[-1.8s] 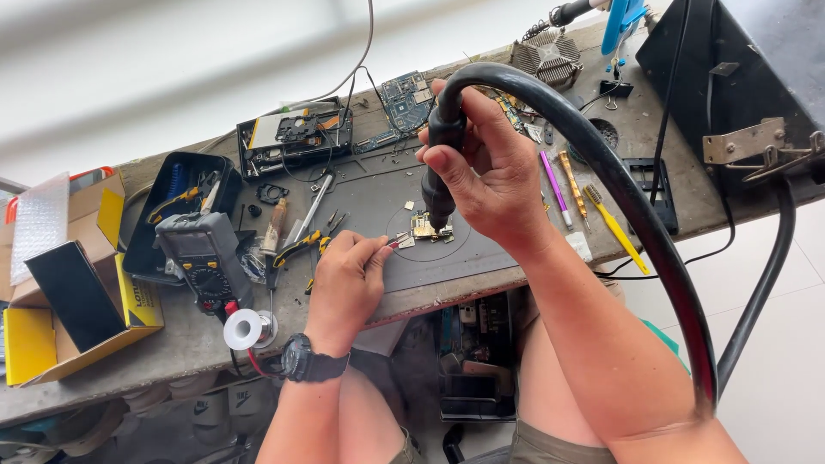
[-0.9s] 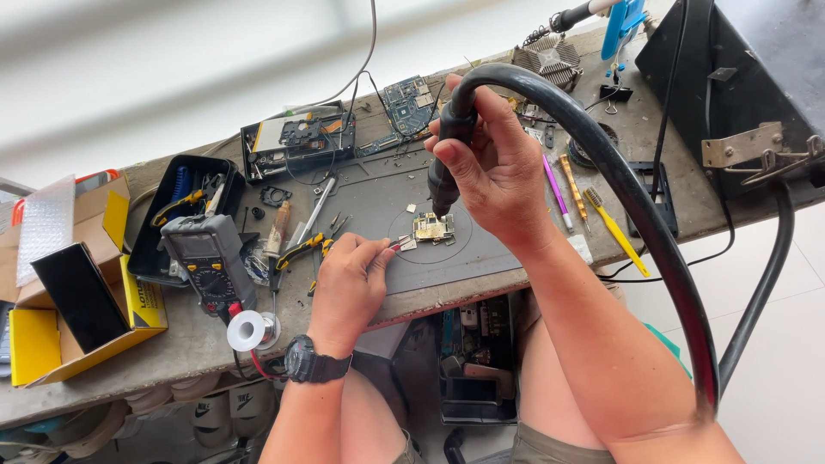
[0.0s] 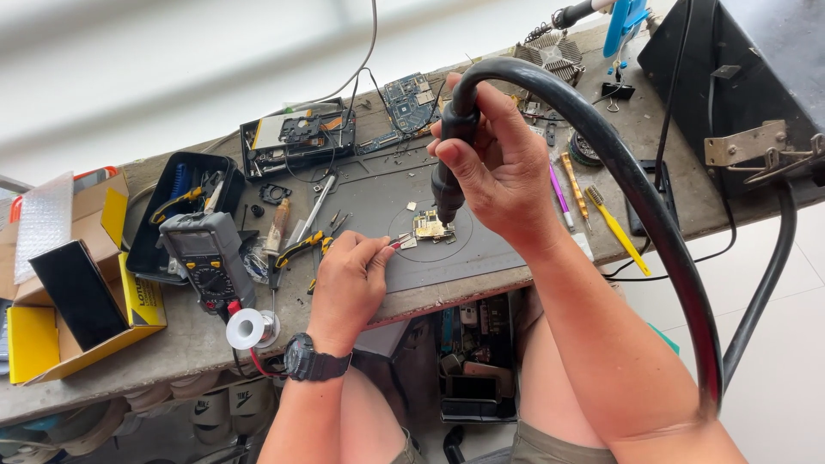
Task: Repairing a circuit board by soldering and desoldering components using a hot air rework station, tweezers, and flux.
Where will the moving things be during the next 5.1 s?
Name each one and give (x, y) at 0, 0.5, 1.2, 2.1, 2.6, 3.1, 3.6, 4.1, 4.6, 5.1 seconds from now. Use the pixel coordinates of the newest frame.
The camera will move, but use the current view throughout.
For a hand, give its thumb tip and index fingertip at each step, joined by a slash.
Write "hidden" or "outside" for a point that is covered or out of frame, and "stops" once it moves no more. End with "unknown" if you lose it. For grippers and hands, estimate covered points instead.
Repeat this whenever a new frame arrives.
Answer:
black hot air gun: (454, 155) (460, 152) (458, 154) (451, 146) (457, 138) (443, 150) (442, 157) (444, 149) (454, 142) (457, 142)
right hand: (442, 150)/(460, 88) (446, 147)/(461, 83) (444, 147)/(460, 86) (443, 142)/(457, 75) (445, 130)/(463, 65) (430, 144)/(443, 79) (428, 151)/(441, 86) (433, 147)/(446, 81) (440, 139)/(460, 68) (446, 138)/(463, 68)

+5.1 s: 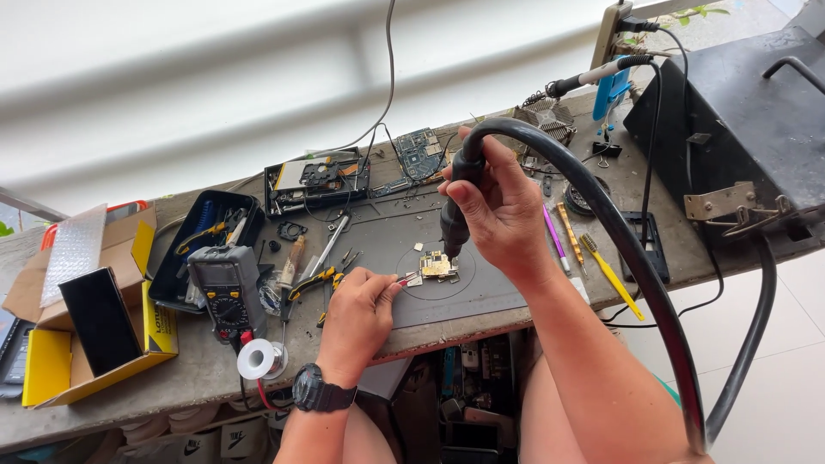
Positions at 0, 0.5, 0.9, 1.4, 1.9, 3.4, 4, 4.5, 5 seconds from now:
right hand: (452, 189)/(467, 131) (447, 201)/(457, 144) (445, 201)/(457, 144) (445, 201)/(458, 144) (445, 202)/(458, 143) (450, 189)/(465, 135) (458, 176)/(474, 124) (448, 177)/(462, 123) (458, 169)/(474, 118)

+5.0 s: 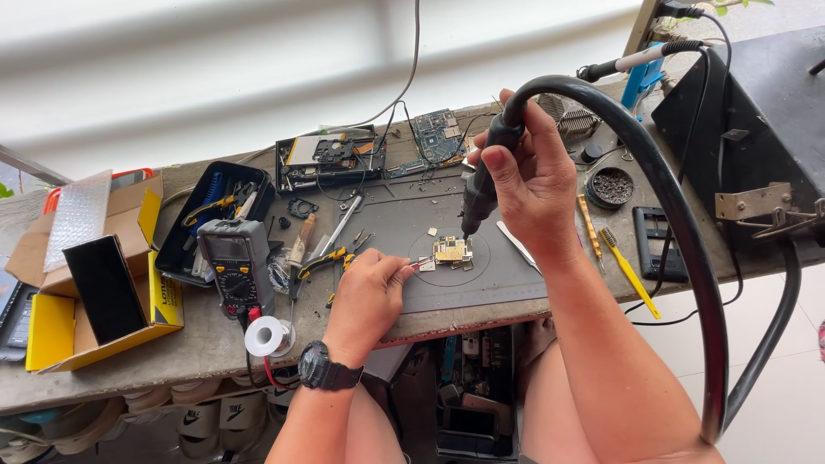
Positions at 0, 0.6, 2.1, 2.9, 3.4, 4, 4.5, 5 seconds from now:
black hot air gun: (492, 162) (488, 168) (502, 173) (499, 179) (501, 175) (509, 168) stops
right hand: (488, 151)/(508, 97) (480, 160)/(503, 102) (493, 163)/(514, 105) (491, 172)/(510, 114) (495, 166)/(516, 108) (506, 162)/(527, 106) stops

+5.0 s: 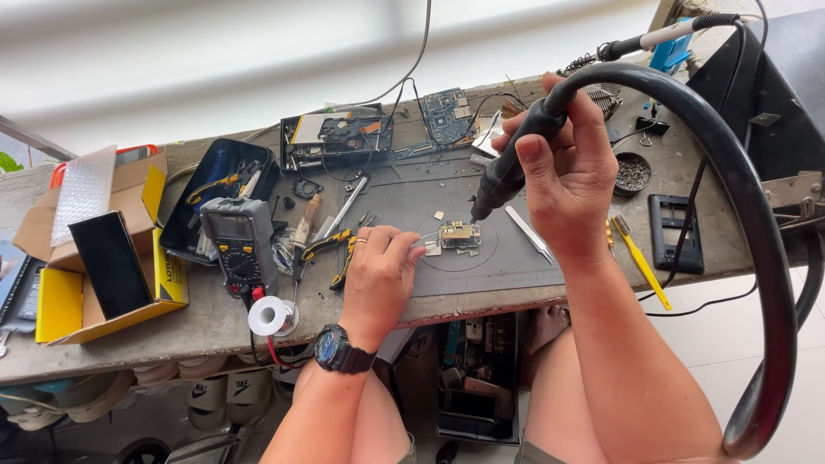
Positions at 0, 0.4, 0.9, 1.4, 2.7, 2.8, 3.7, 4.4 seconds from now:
black hot air gun: (522, 151) (532, 148) (537, 141) (509, 158) (522, 156) (541, 156) (736, 137) (822, 188)
metal tweezers: (419, 241) (422, 237) (422, 234) (421, 233) (411, 236) (404, 234) (391, 221) (413, 245)
gold metal shield cover: (458, 232) (458, 230) (456, 227) (450, 223) (444, 219) (437, 213) (414, 199) (415, 200)
left hand: (418, 246)/(416, 241) (422, 240)/(418, 238) (422, 233)/(417, 237) (416, 235)/(413, 239) (408, 238)/(405, 246) (400, 235)/(398, 243) (402, 220)/(396, 215) (410, 258)/(409, 238)
right hand: (525, 140)/(548, 84) (539, 134)/(563, 78) (552, 122)/(573, 71) (510, 149)/(535, 95) (542, 134)/(563, 87) (567, 127)/(590, 78) outside/(811, 99) outside

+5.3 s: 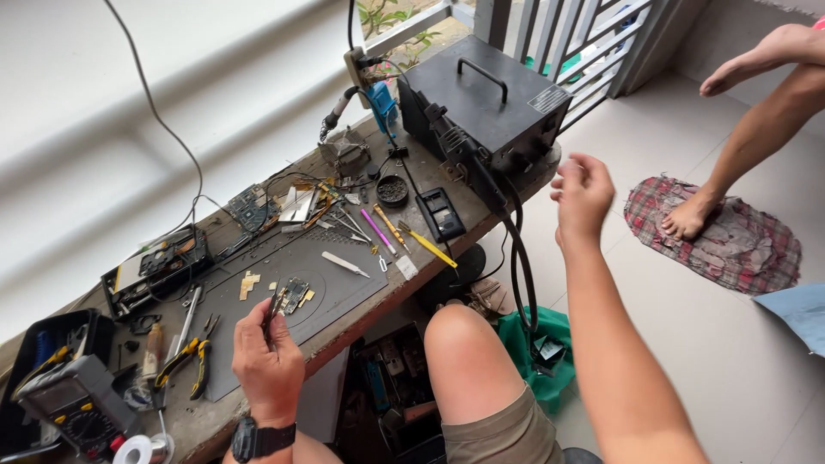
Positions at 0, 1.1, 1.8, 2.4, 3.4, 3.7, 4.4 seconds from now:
metal tweezers: (272, 309) (280, 307) (211, 288) (249, 296) (313, 237) (318, 253) (319, 281)
left hand: (274, 317)/(266, 303) (280, 315)/(275, 301) (217, 290)/(211, 284) (246, 305)/(248, 294) (212, 319)/(216, 309) (207, 313)/(212, 304) (204, 304)/(207, 298)
right hand: (568, 165)/(570, 157) (553, 162)/(566, 145) (304, 264)/(297, 262) (322, 250)/(314, 250) (313, 246)/(309, 236) (317, 265)/(315, 247) (314, 289)/(314, 282)

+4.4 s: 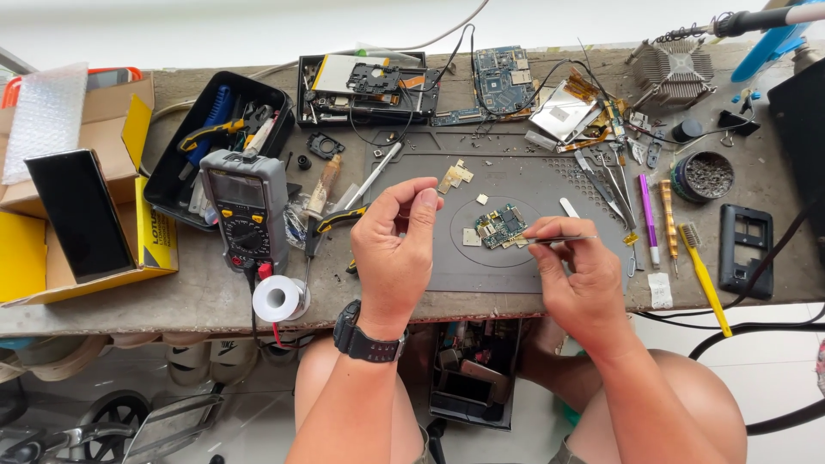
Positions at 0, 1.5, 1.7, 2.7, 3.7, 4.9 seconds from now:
left hand: (429, 190)/(434, 182) (442, 201)/(448, 195) (444, 201)/(450, 195) (448, 203)/(454, 196) (451, 204)/(457, 198) (433, 202)/(440, 195)
right hand: (537, 243)/(545, 236) (566, 257)/(563, 242) (562, 255)/(557, 239) (570, 250)/(569, 240) (563, 248)/(570, 234) (560, 260)/(564, 243)

